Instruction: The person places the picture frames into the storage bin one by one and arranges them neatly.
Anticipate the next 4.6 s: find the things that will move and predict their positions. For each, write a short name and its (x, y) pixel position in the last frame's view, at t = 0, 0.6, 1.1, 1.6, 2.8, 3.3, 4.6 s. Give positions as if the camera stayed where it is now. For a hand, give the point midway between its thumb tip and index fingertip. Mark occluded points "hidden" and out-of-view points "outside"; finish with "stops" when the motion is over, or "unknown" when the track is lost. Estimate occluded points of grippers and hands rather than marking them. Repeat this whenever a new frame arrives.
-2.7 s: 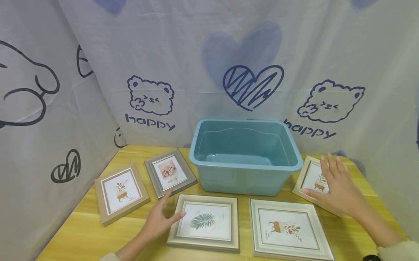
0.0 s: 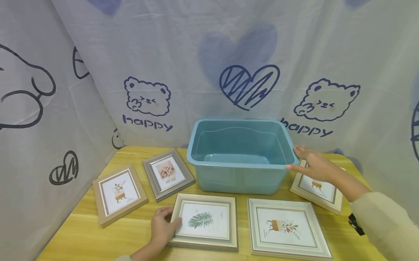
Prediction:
gold frame with green leaf picture: (202, 220) (203, 218) (195, 217) (186, 209) (160, 185) (156, 168) (160, 126)
left hand: (179, 210) (177, 203) (173, 195) (167, 186) (151, 160) (145, 144) (148, 102)

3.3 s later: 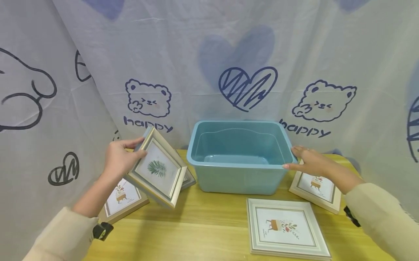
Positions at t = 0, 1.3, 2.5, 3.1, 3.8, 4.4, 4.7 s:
gold frame with green leaf picture: (156, 168) (160, 127) (199, 125) (199, 134) (202, 142) (203, 145) (203, 145)
left hand: (146, 145) (149, 104) (184, 104) (187, 116) (193, 125) (195, 129) (197, 131)

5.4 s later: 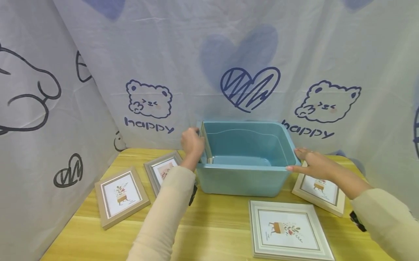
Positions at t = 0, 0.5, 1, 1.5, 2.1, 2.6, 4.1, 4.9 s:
left hand: (199, 133) (199, 132) (190, 122) (173, 125) (162, 141) (156, 154) (158, 172) (156, 177)

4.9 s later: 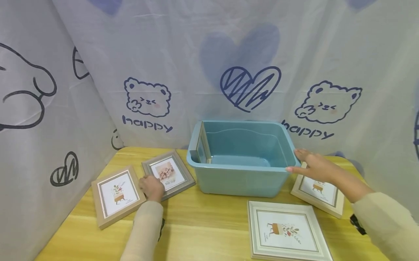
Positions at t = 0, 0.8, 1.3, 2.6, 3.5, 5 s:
gray frame with pink flower picture: (168, 174) (169, 175) (171, 176) (169, 180) (166, 178) (162, 167)
left hand: (153, 176) (155, 178) (152, 171) (145, 165) (144, 160) (142, 154)

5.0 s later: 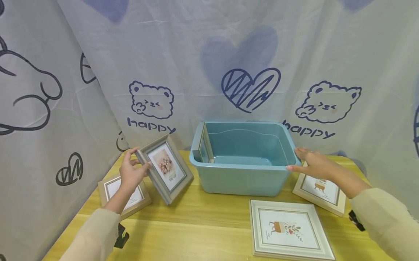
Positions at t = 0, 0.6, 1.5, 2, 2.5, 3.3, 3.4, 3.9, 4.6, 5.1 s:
gray frame with pink flower picture: (166, 167) (167, 161) (166, 148) (167, 138) (165, 126) (175, 113) (175, 113) (188, 114) (208, 122) (215, 128)
left hand: (147, 154) (151, 151) (151, 139) (150, 130) (148, 118) (158, 105) (159, 105) (173, 107) (197, 115) (207, 125)

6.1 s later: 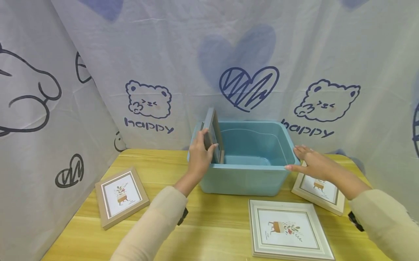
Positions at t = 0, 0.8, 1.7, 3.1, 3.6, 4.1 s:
left hand: (211, 137) (212, 142) (202, 153) (181, 138) (162, 150) (141, 164)

